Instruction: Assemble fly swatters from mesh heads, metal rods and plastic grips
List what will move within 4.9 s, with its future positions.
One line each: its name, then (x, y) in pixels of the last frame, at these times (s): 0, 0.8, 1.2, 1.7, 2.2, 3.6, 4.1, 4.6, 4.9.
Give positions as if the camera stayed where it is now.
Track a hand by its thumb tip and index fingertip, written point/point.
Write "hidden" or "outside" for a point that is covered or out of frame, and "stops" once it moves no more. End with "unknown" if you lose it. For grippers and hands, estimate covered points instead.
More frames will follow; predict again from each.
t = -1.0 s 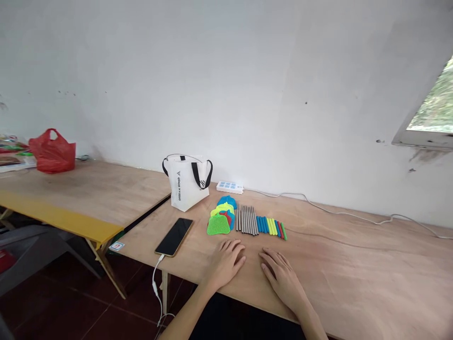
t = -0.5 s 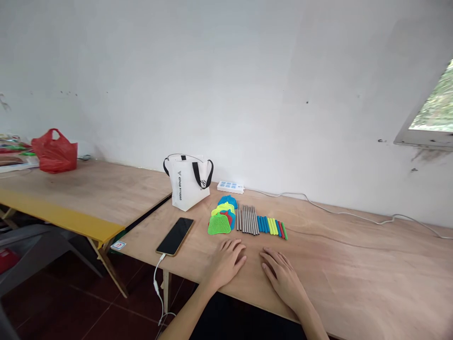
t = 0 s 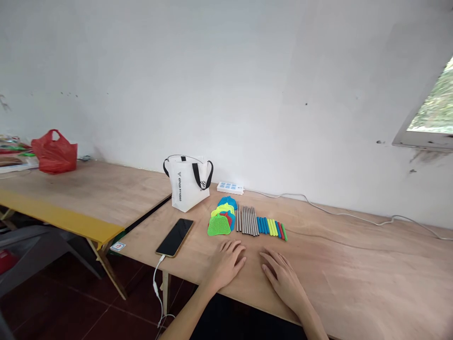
red plastic grip: (282, 231) (283, 241) (273, 252) stops
green plastic grip: (285, 232) (286, 241) (276, 249) stops
metal rod: (237, 217) (237, 217) (237, 217) (237, 217) (237, 215) (240, 245) (249, 256) stops
metal rod: (239, 218) (239, 218) (239, 218) (239, 218) (239, 216) (243, 245) (251, 255) stops
left hand: (245, 259)/(246, 251) (245, 259)/(246, 253) (246, 258)/(247, 252) (245, 258)/(247, 251) (243, 242)/(244, 233) (261, 281)/(255, 268) (253, 271)/(262, 271) (242, 254)/(251, 248) (224, 248)/(226, 236)
right hand: (265, 267)/(259, 255) (284, 262)/(279, 248) (273, 270)/(267, 266) (271, 268)/(265, 262) (271, 268)/(264, 262) (272, 269)/(265, 261) (272, 268)/(266, 263) (264, 276)/(261, 270) (267, 273)/(262, 268)

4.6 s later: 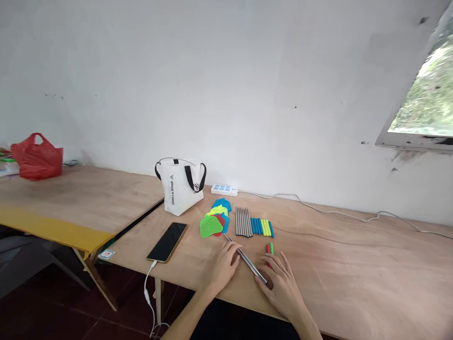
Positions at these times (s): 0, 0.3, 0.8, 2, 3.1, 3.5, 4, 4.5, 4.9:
left hand: (236, 256)/(245, 249) (219, 250)/(221, 238) (211, 250)/(212, 253) (210, 257)/(214, 256) (221, 244)/(218, 252) (226, 248)/(223, 252) (224, 248)/(222, 253) (227, 252)/(223, 255) (227, 252)/(221, 256)
right hand: (259, 276)/(256, 271) (262, 273)/(256, 268) (265, 269)/(256, 263) (265, 269)/(260, 276) (266, 270)/(257, 267) (266, 269)/(259, 259) (274, 264)/(266, 254) (275, 264)/(269, 256) (279, 265)/(270, 257)

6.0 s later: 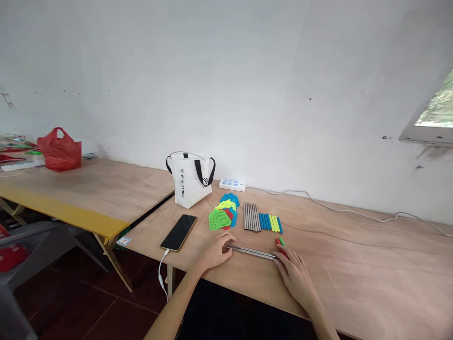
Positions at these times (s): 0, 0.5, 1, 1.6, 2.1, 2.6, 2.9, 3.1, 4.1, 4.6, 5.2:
green plastic grip: (282, 243) (282, 243) (282, 243) (282, 243) (282, 243) (282, 243) (282, 243) (282, 243) (282, 243) (282, 243) (292, 250)
green mesh swatter head: (219, 219) (219, 219) (219, 219) (219, 219) (219, 220) (216, 236) (216, 236) (220, 235) (206, 239) (201, 242) (201, 242)
red mesh swatter head: (229, 215) (229, 215) (229, 215) (229, 215) (229, 217) (225, 231) (226, 231) (225, 229) (215, 238) stops
left hand: (230, 251)/(236, 245) (228, 248)/(236, 245) (228, 245)/(235, 243) (218, 236)/(223, 224) (220, 238)/(226, 233) (216, 241)/(217, 243) (219, 243)/(218, 232) (222, 243)/(223, 234) (211, 245)/(214, 230) (247, 256)/(251, 254) (246, 253)/(245, 254)
right hand: (277, 261)/(271, 255) (279, 260)/(272, 253) (277, 260)/(274, 257) (282, 260)/(274, 257) (283, 261)/(273, 254) (282, 260)/(273, 254) (281, 259)/(273, 253) (281, 259)/(273, 253) (279, 258)/(273, 252) (284, 256)/(279, 249) (292, 256)/(290, 254)

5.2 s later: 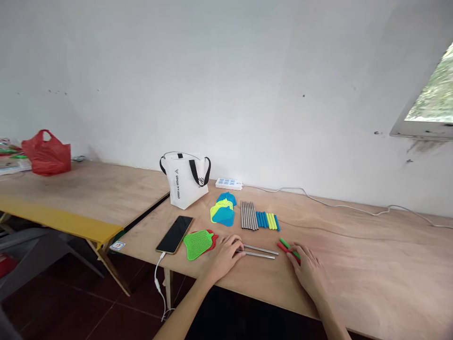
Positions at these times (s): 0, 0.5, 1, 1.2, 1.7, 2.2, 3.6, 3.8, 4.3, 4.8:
red plastic grip: (282, 247) (279, 255) (279, 255) (278, 255) (277, 256) (279, 258) (273, 258) (274, 259) (279, 253) (274, 258)
metal rod: (253, 255) (252, 251) (252, 251) (251, 252) (251, 252) (253, 254) (242, 247) (244, 246) (248, 245) (249, 250)
metal rod: (254, 248) (254, 247) (254, 247) (253, 247) (253, 248) (253, 251) (259, 281) (250, 267) (252, 260) (248, 254)
left hand: (244, 252)/(243, 253) (241, 248)/(241, 251) (241, 248)/(240, 251) (240, 248)/(240, 251) (241, 248)/(240, 252) (242, 248)/(242, 252) (264, 293)/(257, 278) (257, 277)/(251, 266) (252, 260)/(252, 253) (250, 259)/(262, 259)
right hand: (289, 253)/(288, 251) (287, 255)/(280, 254) (287, 255)/(280, 253) (285, 256)/(279, 254) (284, 255)/(279, 256) (286, 253)/(281, 256) (275, 258)/(276, 263) (274, 259)/(275, 263) (280, 253)/(278, 253) (275, 259)/(273, 261)

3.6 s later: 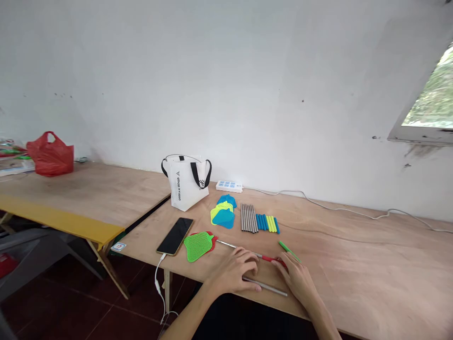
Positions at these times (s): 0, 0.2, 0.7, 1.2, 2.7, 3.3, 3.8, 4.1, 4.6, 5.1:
green plastic grip: (287, 250) (287, 250) (287, 250) (287, 250) (283, 245) (280, 258) (283, 260) (283, 258) (271, 259) (257, 265)
metal rod: (259, 284) (250, 270) (252, 263) (248, 257) (246, 270) (239, 255) (235, 254) (236, 254) (240, 257) (238, 261)
left hand: (263, 296)/(257, 281) (257, 280)/(251, 269) (252, 263)/(252, 256) (250, 262)/(261, 262) (259, 279)/(252, 273) (249, 256)/(251, 259) (245, 251)/(248, 254) (246, 252)/(248, 254) (250, 259)/(254, 260) (253, 266)/(258, 262)
right hand: (274, 261)/(275, 267) (274, 262)/(275, 266) (279, 256)/(277, 256) (275, 262)/(273, 264) (281, 258)/(275, 249) (285, 254)/(281, 251) (282, 258)/(277, 256) (283, 255)/(279, 255) (275, 260)/(268, 261) (262, 267)/(252, 266)

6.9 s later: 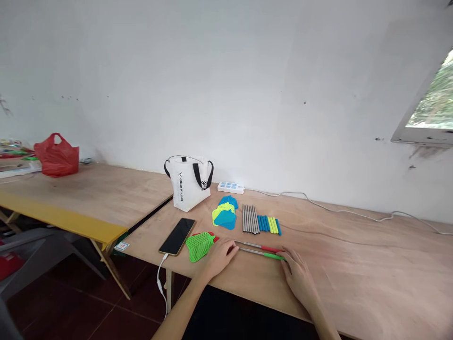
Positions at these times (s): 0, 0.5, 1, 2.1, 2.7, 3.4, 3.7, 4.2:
left hand: (237, 247)/(235, 254) (232, 246)/(236, 247) (233, 246)/(235, 236) (231, 246)/(236, 233) (231, 246)/(237, 238) (231, 246)/(237, 242) stops

